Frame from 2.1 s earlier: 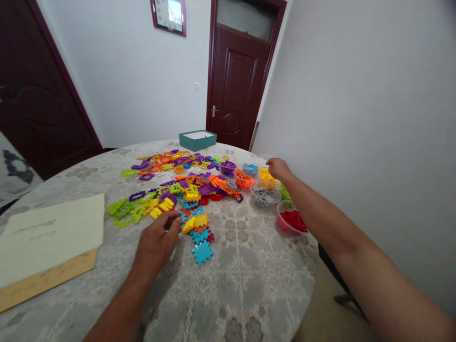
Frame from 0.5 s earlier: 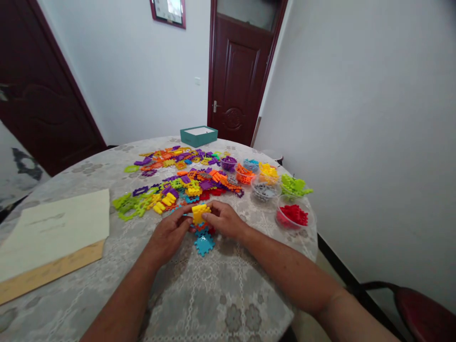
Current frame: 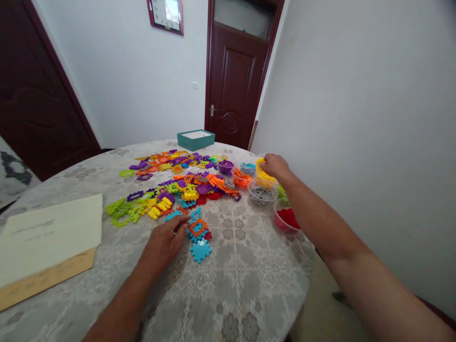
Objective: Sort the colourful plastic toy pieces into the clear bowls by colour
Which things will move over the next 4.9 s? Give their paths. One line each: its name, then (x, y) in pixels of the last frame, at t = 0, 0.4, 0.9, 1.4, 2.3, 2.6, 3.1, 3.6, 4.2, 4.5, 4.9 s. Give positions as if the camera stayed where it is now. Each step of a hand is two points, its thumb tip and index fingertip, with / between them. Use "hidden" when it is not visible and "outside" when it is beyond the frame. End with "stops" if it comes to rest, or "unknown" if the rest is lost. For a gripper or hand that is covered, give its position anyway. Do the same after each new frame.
orange square frame piece: (198, 228) (198, 228) (198, 228) (198, 229) (213, 214) (211, 213) (238, 177) hidden hidden hidden hidden
bunch of blue toy pieces: (201, 251) (201, 251) (201, 251) (201, 251) (201, 251) (201, 251) (201, 251) (201, 251) (195, 247) (196, 249) (194, 258)
left hand: (188, 224)/(192, 219) (188, 225)/(191, 220) (185, 228)/(190, 220) (191, 239)/(195, 218) (196, 236)/(197, 225) (197, 236)/(198, 227) (185, 223)/(187, 225) (180, 223)/(184, 222) (178, 223)/(181, 218) (177, 221)/(180, 214) (176, 226)/(180, 213)
right hand: (263, 165)/(265, 164) (265, 170)/(268, 167) (231, 201)/(227, 199) (204, 231)/(198, 230) (216, 215)/(213, 208) (215, 215)/(212, 208) (243, 181)/(244, 176) (226, 202)/(222, 196) (202, 246)/(197, 240) (204, 248)/(191, 240) (200, 259)/(195, 244)

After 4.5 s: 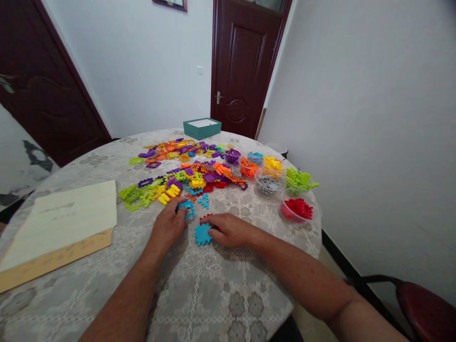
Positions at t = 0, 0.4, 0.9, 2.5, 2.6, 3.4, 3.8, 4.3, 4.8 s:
bunch of blue toy pieces: (203, 234) (201, 242) (202, 238) (201, 218) (200, 218) (203, 213) (208, 209) (203, 216) (178, 204)
left hand: (185, 207)/(187, 200) (183, 211)/(187, 199) (187, 211)/(190, 201) (196, 215)/(198, 206) (197, 215)/(199, 206) (195, 209)/(196, 208) (191, 210)/(191, 202) (207, 220)/(205, 207) (184, 206)/(178, 196)
right hand: (211, 233)/(198, 225) (207, 242)/(202, 229) (206, 243)/(208, 235) (208, 220)/(203, 210) (207, 221)/(203, 210) (211, 213)/(210, 206) (217, 209)/(214, 201) (210, 219)/(205, 207) (220, 206)/(216, 200)

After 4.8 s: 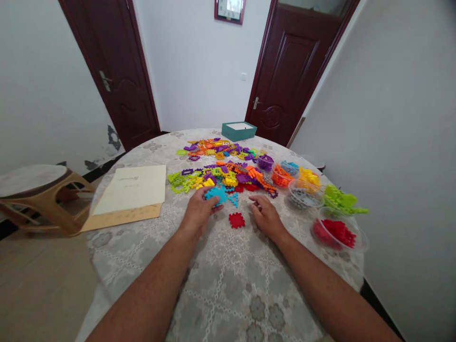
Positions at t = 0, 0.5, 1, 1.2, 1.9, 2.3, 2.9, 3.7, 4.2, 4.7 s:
bunch of blue toy pieces: (217, 195) (205, 192) (210, 195) (209, 196) (212, 197) (203, 193) (209, 195) (210, 198) (189, 189) (199, 193)
blue triangle piece: (234, 199) (232, 197) (235, 198) (234, 200) (238, 201) (243, 203) hidden hidden hidden hidden
left hand: (221, 197)/(215, 188) (210, 196)/(204, 183) (212, 201)/(207, 186) (211, 200)/(206, 186) (213, 203)/(209, 187) (204, 198)/(198, 184) (208, 198)/(202, 185) (214, 201)/(210, 188) (195, 194)/(185, 181) (203, 196)/(196, 184)
right hand: (251, 206)/(247, 199) (235, 202)/(239, 192) (241, 200)/(239, 200) (235, 203)/(236, 195) (242, 203)/(239, 193) (243, 206)/(242, 201) (250, 203)/(249, 199) (215, 197)/(218, 198) (217, 201)/(220, 191) (222, 204)/(222, 195)

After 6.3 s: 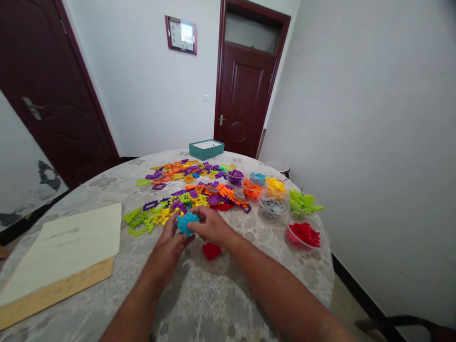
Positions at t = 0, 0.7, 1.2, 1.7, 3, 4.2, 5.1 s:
bunch of blue toy pieces: (187, 223) (259, 174) stops
bunch of grey toy pieces: hidden hidden hidden hidden (217, 232) (206, 244) (200, 239)
left hand: (189, 232)/(183, 211) (190, 230)/(187, 220) (187, 231)/(186, 223) (185, 230)/(185, 222) (206, 238)/(204, 227) (206, 241)/(208, 231) (202, 240)/(203, 226)
right hand: (188, 227)/(186, 216) (259, 159)/(264, 159) (255, 162)/(258, 163) (236, 208)/(233, 193) (224, 231)/(221, 224) (219, 247)/(217, 234) (252, 227)/(249, 221)

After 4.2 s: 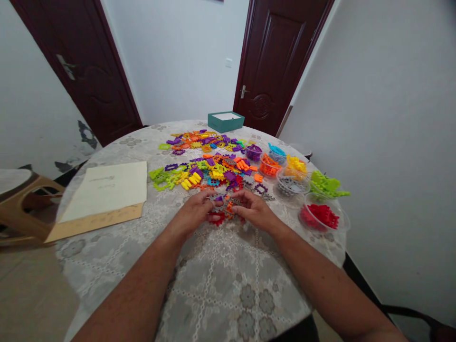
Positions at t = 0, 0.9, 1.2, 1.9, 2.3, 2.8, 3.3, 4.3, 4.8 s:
left hand: (220, 202)/(222, 194) (216, 201)/(217, 189) (215, 202)/(216, 188) (223, 206)/(222, 192) (217, 203)/(216, 187) (215, 203)/(216, 184) (216, 204)/(216, 185) (216, 196)/(217, 190) (221, 205)/(220, 184)
right hand: (231, 209)/(230, 199) (263, 199)/(262, 195) (255, 195)/(251, 193) (231, 213)/(217, 202) (249, 190)/(248, 177) (249, 190)/(251, 181) (250, 193)/(247, 187) (231, 207)/(228, 194) (228, 203)/(226, 191)

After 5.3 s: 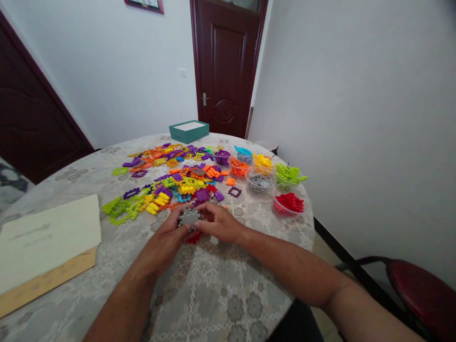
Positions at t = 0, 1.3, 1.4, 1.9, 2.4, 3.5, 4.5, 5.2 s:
bunch of grey toy pieces: (190, 219) (255, 176) (255, 177) hidden hidden hidden hidden hidden
bunch of purple toy pieces: hidden (193, 213) (193, 213) (193, 213) (193, 213) (184, 220) (187, 217) (188, 211)
left hand: (196, 224)/(196, 205) (184, 215)/(184, 206) (183, 215)/(184, 207) (173, 212)/(174, 206) (177, 214)/(179, 208) (177, 230)/(181, 223) (189, 228)/(193, 214) (185, 213)/(185, 202)
right hand: (193, 227)/(193, 214) (256, 170)/(255, 169) (256, 171)/(254, 171) (239, 183)/(234, 180) (217, 204)/(214, 196) (217, 202)/(215, 203) (200, 225)/(195, 224) (198, 224)/(193, 220)

